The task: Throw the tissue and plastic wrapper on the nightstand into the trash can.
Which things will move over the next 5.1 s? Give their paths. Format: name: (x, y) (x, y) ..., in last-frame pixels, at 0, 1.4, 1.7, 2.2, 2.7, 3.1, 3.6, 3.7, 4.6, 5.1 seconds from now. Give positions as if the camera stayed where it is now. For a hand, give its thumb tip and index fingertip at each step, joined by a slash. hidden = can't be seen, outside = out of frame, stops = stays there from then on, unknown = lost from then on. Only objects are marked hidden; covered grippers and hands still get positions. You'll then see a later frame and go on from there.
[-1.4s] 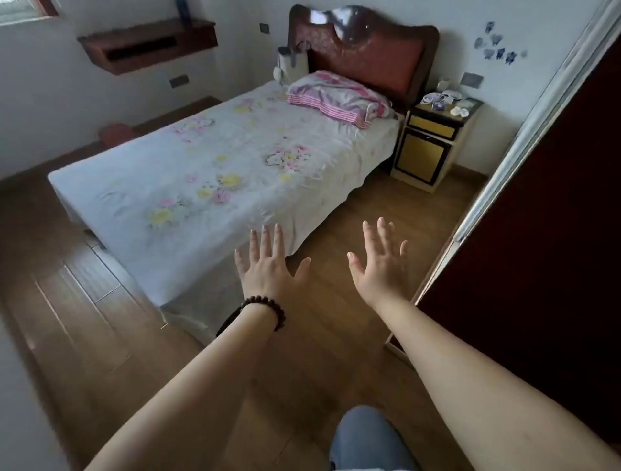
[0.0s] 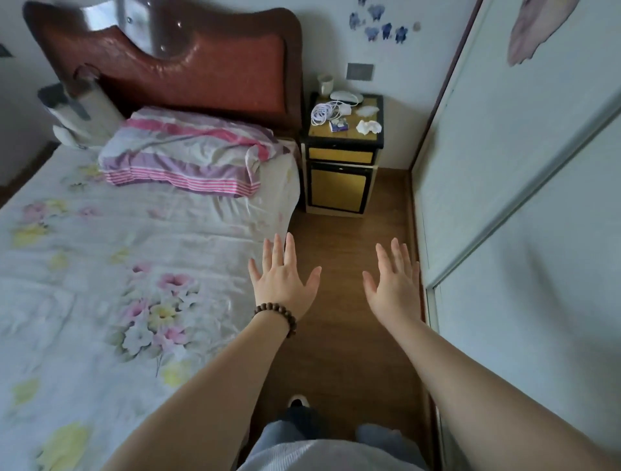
crumpled white tissue: (369, 127) (369, 127) (369, 127) (366, 125) (394, 111) (393, 114) (374, 63) (361, 55) (272, 164) (274, 334)
translucent plastic wrapper: (367, 111) (367, 111) (367, 111) (367, 111) (367, 111) (372, 111) (348, 58) (335, 55) (266, 198) (333, 399)
left hand: (316, 264)/(286, 232) (343, 96)/(329, 86) (348, 100)/(339, 94) (355, 112)/(347, 103) (381, 115)/(372, 100) (372, 116)/(371, 106) (351, 63)/(344, 55) (338, 59)/(329, 51) (268, 186)/(251, 198) (327, 387)/(324, 420)
right hand: (365, 272)/(380, 245) (372, 106)/(381, 98) (361, 114)/(374, 110) (365, 127)/(367, 121) (393, 112)/(397, 106) (392, 114)/(396, 109) (373, 66)/(375, 59) (361, 59)/(362, 51) (280, 166)/(264, 161) (282, 330)/(261, 343)

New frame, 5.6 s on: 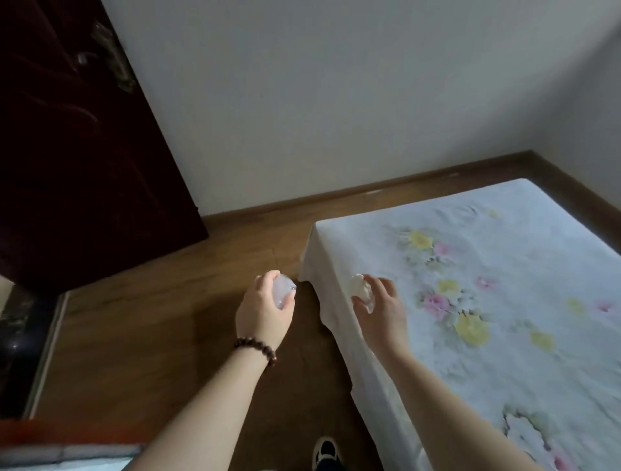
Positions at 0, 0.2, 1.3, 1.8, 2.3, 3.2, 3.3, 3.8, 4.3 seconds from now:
crumpled white tissue: (363, 290) (339, 253) (323, 146) (398, 128) (461, 127) (587, 145) (600, 148) outside outside
translucent plastic wrapper: (282, 289) (269, 251) (282, 117) (361, 94) (438, 86) (569, 95) (585, 96) outside outside
left hand: (290, 290)/(278, 273) (276, 248)/(264, 235) (283, 110)/(280, 103) (363, 86)/(363, 82) (440, 78)/(443, 74) (576, 86)/(579, 85) (592, 88)/(596, 86) outside outside
right hand: (356, 294)/(361, 275) (334, 249)/(338, 232) (311, 128)/(318, 120) (390, 102)/(398, 99) (456, 97)/(465, 95) (595, 108)/(605, 107) (609, 109)/outside outside outside

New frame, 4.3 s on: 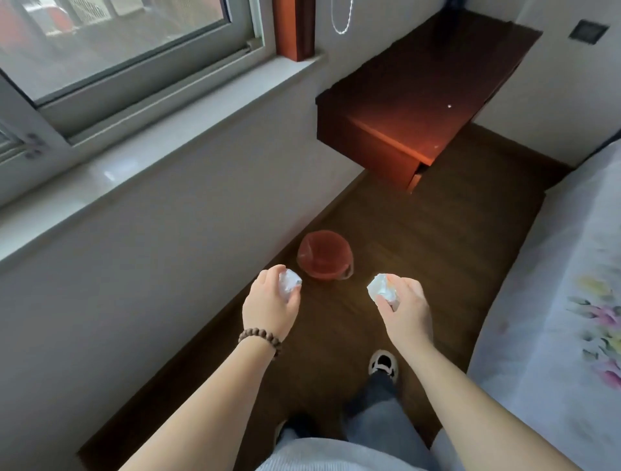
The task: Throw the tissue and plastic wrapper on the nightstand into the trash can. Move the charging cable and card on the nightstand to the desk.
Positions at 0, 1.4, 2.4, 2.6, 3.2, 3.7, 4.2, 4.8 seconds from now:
crumpled white tissue: (382, 288) (369, 245) (322, 258) (322, 258) (322, 258) hidden hidden hidden
translucent plastic wrapper: (289, 282) (323, 231) hidden hidden hidden hidden hidden hidden
left hand: (295, 281)/(285, 268) (329, 228)/(313, 226) (310, 226)/(293, 229) (311, 209)/(291, 210) (304, 205)/(273, 209) (315, 380)/(287, 428) outside unknown
right hand: (381, 293)/(387, 276) (360, 226)/(358, 217) (334, 220)/(337, 208) (339, 203)/(338, 190) (338, 174)/(325, 157) (310, 300)/(279, 290) outside unknown

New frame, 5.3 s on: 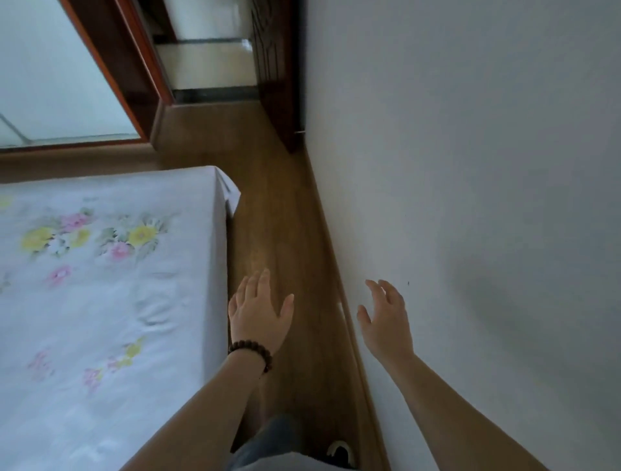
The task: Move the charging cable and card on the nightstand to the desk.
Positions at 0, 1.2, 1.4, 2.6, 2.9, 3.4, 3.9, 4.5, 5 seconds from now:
left hand: (290, 292)/(266, 270) (204, 88)/(186, 85) (193, 61)/(173, 59) (22, 43)/outside outside outside outside outside outside
right hand: (361, 302)/(369, 280) (251, 89)/(254, 82) (242, 63)/(242, 56) (44, 40)/(33, 33) outside outside outside outside outside

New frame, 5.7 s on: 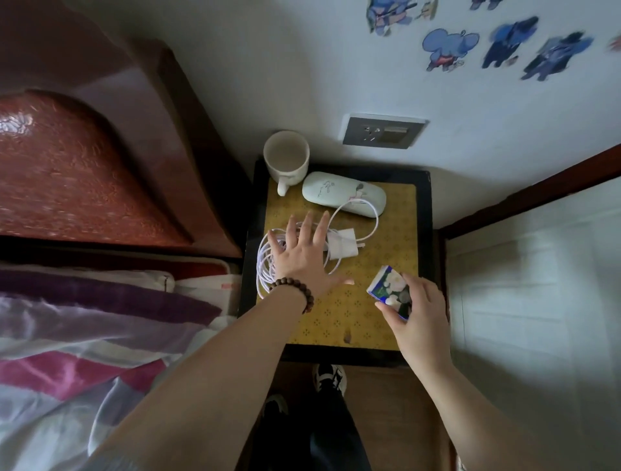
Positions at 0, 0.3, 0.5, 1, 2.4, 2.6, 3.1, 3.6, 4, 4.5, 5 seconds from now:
white charging cable with plug: (301, 251) (304, 251) (301, 251) (228, 256) hidden hidden hidden hidden hidden hidden hidden
blue floral card pack: (392, 292) (401, 287) (402, 283) (356, 253) hidden hidden hidden hidden hidden hidden hidden
left hand: (355, 276)/(323, 209) (349, 254)/(328, 225) (346, 252)/(322, 225) (272, 271)/(217, 233) unknown
right hand: (379, 302)/(402, 277) (389, 297)/(412, 272) (390, 291)/(413, 268) (340, 276)/(366, 218) unknown

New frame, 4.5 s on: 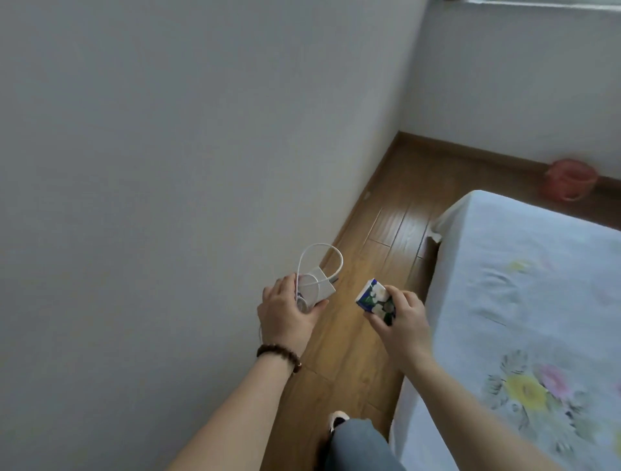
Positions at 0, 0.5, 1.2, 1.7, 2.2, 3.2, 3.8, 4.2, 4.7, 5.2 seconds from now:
white charging cable with plug: (305, 289) (398, 168) (445, 95) (493, 61) (601, 58) outside outside outside outside outside
blue floral card pack: (376, 301) (451, 187) (484, 114) (526, 84) outside outside outside outside outside outside
left hand: (326, 300)/(301, 282) (410, 176)/(397, 160) (453, 100)/(446, 89) (497, 66)/(496, 56) (603, 64)/(605, 54) outside outside outside outside outside
right hand: (367, 310)/(384, 284) (443, 192)/(459, 179) (478, 116)/(493, 109) (517, 86)/(535, 82) (619, 86)/outside outside outside outside outside outside

